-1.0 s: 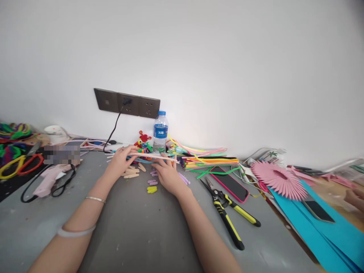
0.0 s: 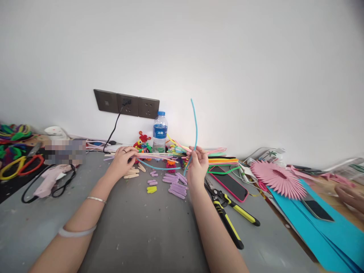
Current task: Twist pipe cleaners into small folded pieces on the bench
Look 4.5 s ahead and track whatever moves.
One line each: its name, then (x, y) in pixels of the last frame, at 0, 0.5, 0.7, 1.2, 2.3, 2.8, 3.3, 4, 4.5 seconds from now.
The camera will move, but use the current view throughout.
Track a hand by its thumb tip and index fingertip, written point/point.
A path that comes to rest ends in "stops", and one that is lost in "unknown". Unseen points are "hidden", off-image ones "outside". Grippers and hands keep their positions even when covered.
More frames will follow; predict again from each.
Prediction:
bundle of pastel pink and lilac pipe cleaners: (150, 156) (150, 157) (148, 157) (145, 156) (138, 160) stops
light blue pipe cleaner: (196, 133) (163, 136) (149, 154) (149, 153) (163, 169) stops
yellow pipe cleaner: hidden hidden hidden (174, 142) (181, 133) (174, 143) (174, 143) (106, 69) (172, 161)
left hand: (135, 156)/(139, 158) (140, 161)/(143, 162) (139, 157)/(135, 152) (126, 146)/(124, 147) (145, 161)/(148, 157) (149, 154)/(151, 149) (163, 137)/(165, 144) (75, 101)/(70, 105) (141, 166)/(138, 167)
right hand: (194, 151)/(196, 149) (183, 152)/(182, 151) (175, 156)/(172, 157) (183, 154)/(181, 148) (186, 125)/(181, 122) (173, 146)/(172, 142) (174, 146)/(173, 145) (177, 144)/(176, 142) (177, 145)/(169, 157)

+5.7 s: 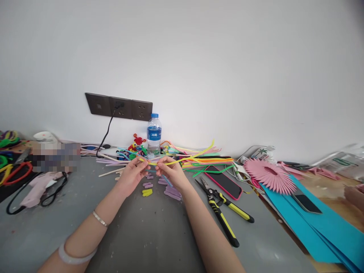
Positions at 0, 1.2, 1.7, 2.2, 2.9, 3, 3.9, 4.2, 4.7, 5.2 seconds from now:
yellow pipe cleaner: (179, 161) (159, 192) (156, 195) (156, 196) (144, 167) (142, 165) (164, 162) (154, 178) (150, 164) (145, 161)
black and yellow pliers: (215, 200) (215, 200) (215, 200) (215, 200) (215, 200) (215, 200) (215, 200) (215, 200) (215, 200) (225, 213)
left hand: (148, 162)/(145, 164) (149, 163)/(146, 164) (149, 165)/(148, 162) (150, 165)/(151, 165) (142, 158)/(141, 160) (136, 155)/(136, 157) (152, 170)/(153, 169) (158, 177)/(163, 185) (152, 166)/(152, 175) (149, 162)/(148, 172)
right hand: (159, 164)/(159, 164) (159, 163)/(158, 172) (151, 171)/(153, 180) (151, 174)/(150, 186) (146, 174)/(153, 189) (148, 174)/(155, 190) (170, 156)/(166, 157) (161, 168)/(156, 171) (199, 181)/(199, 177) (233, 226)/(233, 216)

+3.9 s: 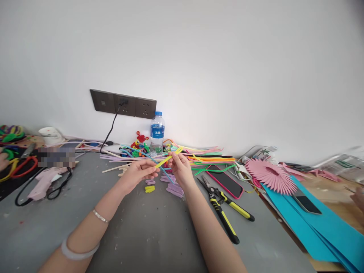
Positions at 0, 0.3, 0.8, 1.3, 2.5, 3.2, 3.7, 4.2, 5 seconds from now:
yellow pipe cleaner: (167, 159) (158, 175) (153, 160) (148, 158) (156, 161) (163, 167) (161, 163) stops
short yellow pipe cleaner piece: hidden hidden hidden hidden hidden hidden (165, 162) (163, 164) (171, 174)
black and yellow pliers: (216, 199) (216, 199) (216, 199) (225, 207) (178, 198) (183, 200) (222, 201) (216, 197) (216, 197)
left hand: (156, 166)/(156, 166) (161, 173)/(166, 181) (156, 162)/(156, 172) (153, 159)/(152, 168) (156, 167)/(156, 175) (161, 175)/(161, 178) (160, 171)/(156, 178) (159, 170)/(161, 179) (160, 171)/(161, 176)
right hand: (173, 153)/(169, 155) (164, 164)/(160, 167) (202, 179)/(202, 175) (233, 223)/(234, 213) (183, 208)/(170, 210) (180, 206)/(177, 206) (214, 206)/(216, 197) (197, 185)/(194, 180) (171, 151)/(167, 159)

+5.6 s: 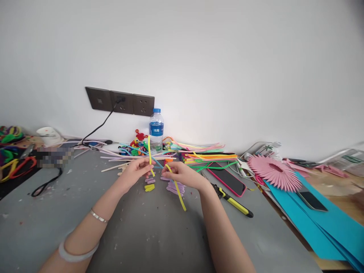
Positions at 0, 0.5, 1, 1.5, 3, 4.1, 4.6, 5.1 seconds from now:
yellow pipe cleaner: (150, 155) (162, 162) (160, 162) (157, 164) (159, 177) (153, 165) (153, 163) (156, 163)
short yellow pipe cleaner piece: (177, 188) (167, 195) stops
left hand: (155, 166)/(156, 166) (160, 174)/(157, 178) (156, 165)/(152, 174) (150, 160)/(150, 163) (159, 177)/(157, 183) (152, 160)/(149, 165) (153, 163)/(152, 161) (155, 166)/(153, 166)
right hand: (162, 173)/(165, 175) (159, 166)/(159, 167) (159, 160)/(161, 162) (154, 164)/(157, 167) (160, 176)/(160, 178) (153, 165)/(151, 167) (156, 164)/(157, 164) (160, 163)/(160, 163)

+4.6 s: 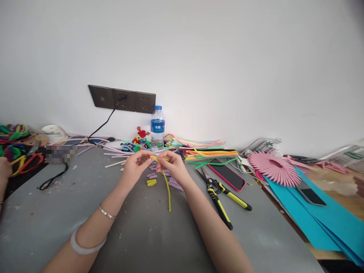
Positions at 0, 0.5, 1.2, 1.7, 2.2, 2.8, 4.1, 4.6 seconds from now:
yellow pipe cleaner: (155, 159) (158, 159) (158, 167) (154, 163) (153, 161) (156, 164) (156, 171) (155, 175)
left hand: (155, 158)/(154, 157) (156, 161)/(155, 162) (160, 165)/(157, 170) (155, 157)/(153, 162) (154, 157)/(154, 161) (160, 161)/(155, 167) (159, 166)/(159, 172) (160, 168)/(158, 175)
right hand: (157, 159)/(158, 160) (161, 158)/(161, 159) (159, 162)/(161, 162) (154, 162)/(155, 163) (157, 159)/(156, 159) (161, 158)/(160, 159) (159, 167)/(159, 166) (159, 167)/(160, 168)

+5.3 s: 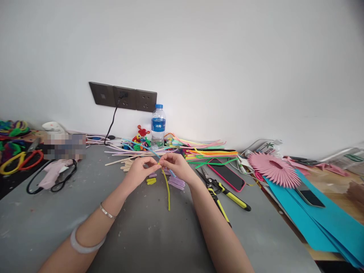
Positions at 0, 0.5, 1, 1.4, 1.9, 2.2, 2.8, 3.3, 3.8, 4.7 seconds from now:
yellow pipe cleaner: (159, 165) (160, 161) (160, 158) (158, 157) (162, 170) (163, 187) (162, 189) (162, 189) (162, 189) (158, 161)
short yellow pipe cleaner piece: (168, 188) (168, 188) (168, 188) (168, 188) (168, 188) (173, 181) (166, 169) (165, 170) (173, 158) (176, 155)
left hand: (161, 165)/(159, 169) (161, 164)/(159, 167) (158, 165)/(156, 164) (154, 158)/(153, 157) (157, 167)/(157, 168) (162, 182)/(162, 183) (161, 171)/(159, 169) (155, 158)/(152, 160) (162, 167)/(161, 169) (158, 162)/(155, 161)
right hand: (159, 162)/(160, 165) (163, 156)/(164, 160) (164, 154)/(166, 159) (163, 156)/(164, 160) (163, 177)/(166, 177) (165, 169)/(171, 172) (162, 169)/(164, 172) (161, 171)/(164, 176) (165, 159)/(169, 160) (165, 158)/(167, 157)

